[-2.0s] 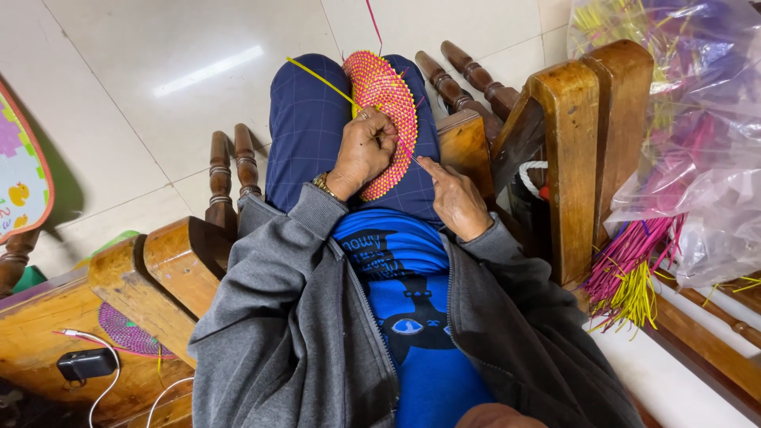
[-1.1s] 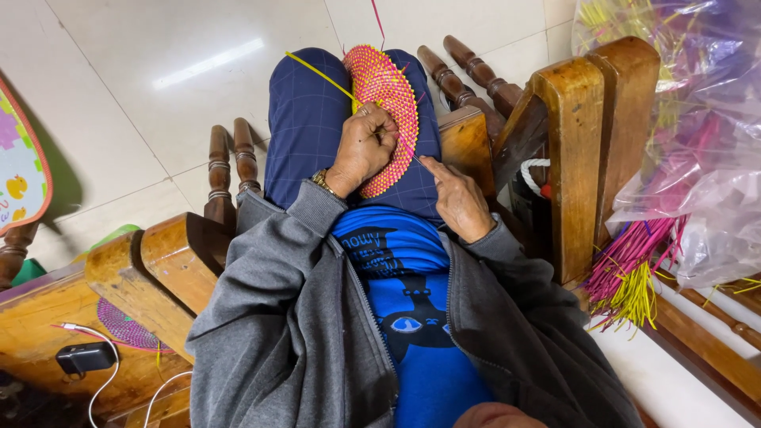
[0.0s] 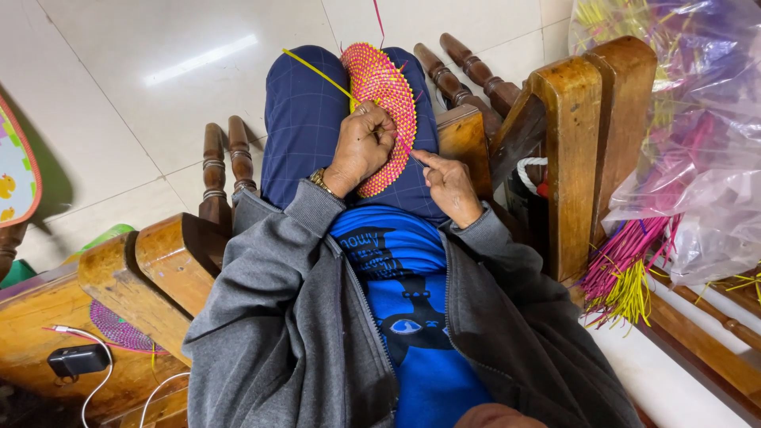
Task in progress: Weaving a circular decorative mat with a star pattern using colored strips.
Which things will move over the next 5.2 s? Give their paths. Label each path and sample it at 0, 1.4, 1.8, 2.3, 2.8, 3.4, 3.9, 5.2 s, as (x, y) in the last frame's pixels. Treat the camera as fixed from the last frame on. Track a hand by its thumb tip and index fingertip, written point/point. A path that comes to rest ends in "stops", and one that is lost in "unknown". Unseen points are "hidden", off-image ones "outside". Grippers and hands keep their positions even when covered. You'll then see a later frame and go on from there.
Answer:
right hand: (428, 170)/(410, 155) (427, 163)/(411, 152) (423, 163)/(410, 153) (420, 160)/(410, 151) (417, 158)/(409, 154) (426, 167)/(411, 154) (422, 160)/(410, 150) (425, 168)/(411, 149)

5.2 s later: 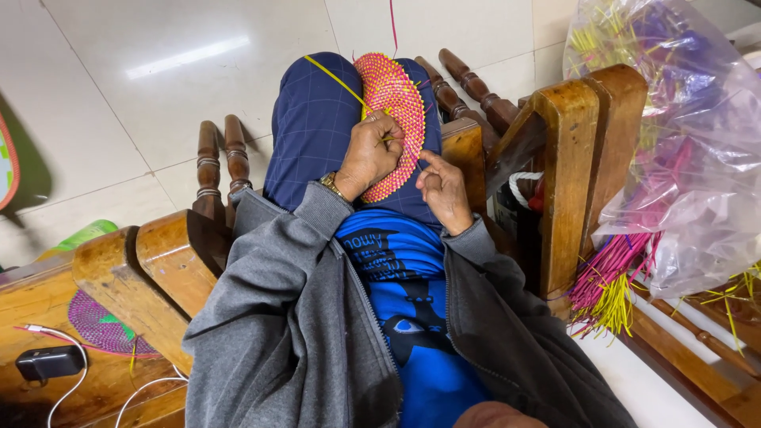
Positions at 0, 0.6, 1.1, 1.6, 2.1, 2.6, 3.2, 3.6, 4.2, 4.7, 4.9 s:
yellow weaving strip: (345, 88) (345, 89) (342, 89) (342, 87) (344, 90) (341, 94) (341, 94) (342, 94) (359, 101) (375, 119) (393, 131)
metal weaving needle: (417, 159) (416, 158) (415, 160) (423, 172) (418, 165) (415, 164) (414, 161) (415, 160) (417, 161) (452, 211) (467, 225)
left hand: (396, 141)/(400, 141) (395, 140)/(397, 140) (397, 144)/(406, 136) (405, 146)/(406, 144) (404, 147)/(404, 148) (387, 143)/(390, 147) (387, 135)/(394, 142) (395, 139)/(395, 143) (394, 140)/(408, 122) (401, 145)/(410, 141) (399, 145)/(408, 137)
right hand: (430, 176)/(417, 157) (426, 166)/(421, 161) (417, 168)/(419, 162) (416, 178)/(420, 167) (413, 172)/(417, 162) (412, 172)/(416, 162) (416, 169)/(414, 161) (417, 169)/(415, 162) (433, 181)/(422, 162) (462, 222)/(443, 195) (473, 234)/(464, 216)

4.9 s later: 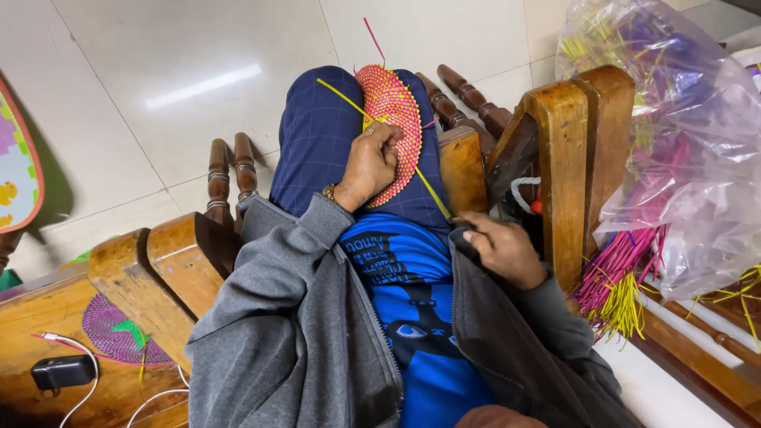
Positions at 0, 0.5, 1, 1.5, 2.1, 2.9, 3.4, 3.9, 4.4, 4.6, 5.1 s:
yellow weaving strip: (388, 136) (384, 136) (426, 183) (428, 194) (417, 173) (416, 174) (414, 173) (417, 174) (425, 168) (431, 163) (493, 195)
metal weaving needle: (463, 224) (437, 179) (466, 212) (458, 225) (435, 171) (436, 173) (435, 170) (432, 176) (421, 165) (424, 161) (437, 167)
left hand: (394, 149)/(402, 140) (393, 167)/(388, 166) (397, 166)/(386, 169) (396, 164)/(386, 168) (395, 165)/(385, 170) (396, 166)/(386, 171) (408, 158)/(427, 154) (407, 166)/(411, 168) (411, 165)/(414, 168) (410, 165)/(411, 168) (393, 134)/(405, 96)
right hand: (469, 232)/(460, 215) (416, 180)/(419, 181) (447, 214)/(449, 217) (445, 229)/(447, 226) (411, 171)/(415, 172) (416, 178)/(418, 180) (417, 180)/(418, 178) (421, 180)/(424, 187) (425, 166)/(432, 171) (431, 157)/(438, 161) (474, 143)/(475, 141)

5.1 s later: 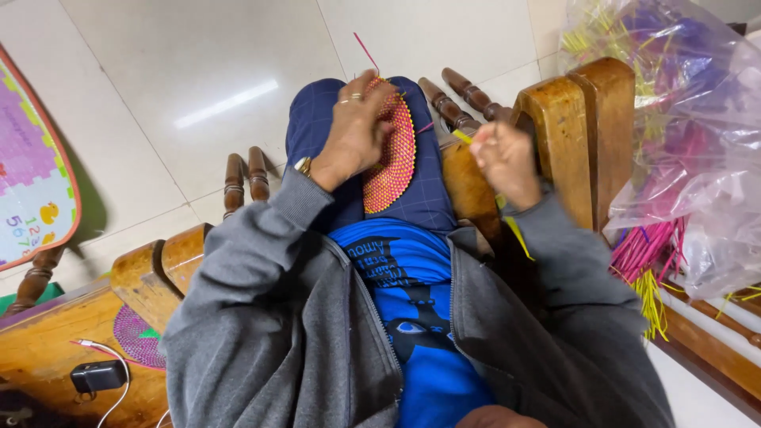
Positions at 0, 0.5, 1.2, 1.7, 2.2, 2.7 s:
pink woven mat with yellow star: (388, 145) (390, 148) (398, 154) (415, 152) (424, 153) (433, 155)
yellow weaving strip: (495, 193) (455, 236) (460, 240) (474, 244) (481, 242) (486, 240)
metal weaving needle: (438, 168) (451, 173) (466, 185) (487, 181) (496, 182) (508, 178)
left hand: (392, 137)/(401, 100) (409, 186)/(417, 145) (430, 208)/(441, 164) (433, 176)/(432, 130) (370, 107)/(357, 80) (385, 118)/(393, 121)
right hand: (474, 142)/(474, 139) (427, 175)/(437, 187) (442, 185)/(449, 198) (461, 184)/(468, 197) (472, 183)/(481, 197) (456, 183)/(472, 175)

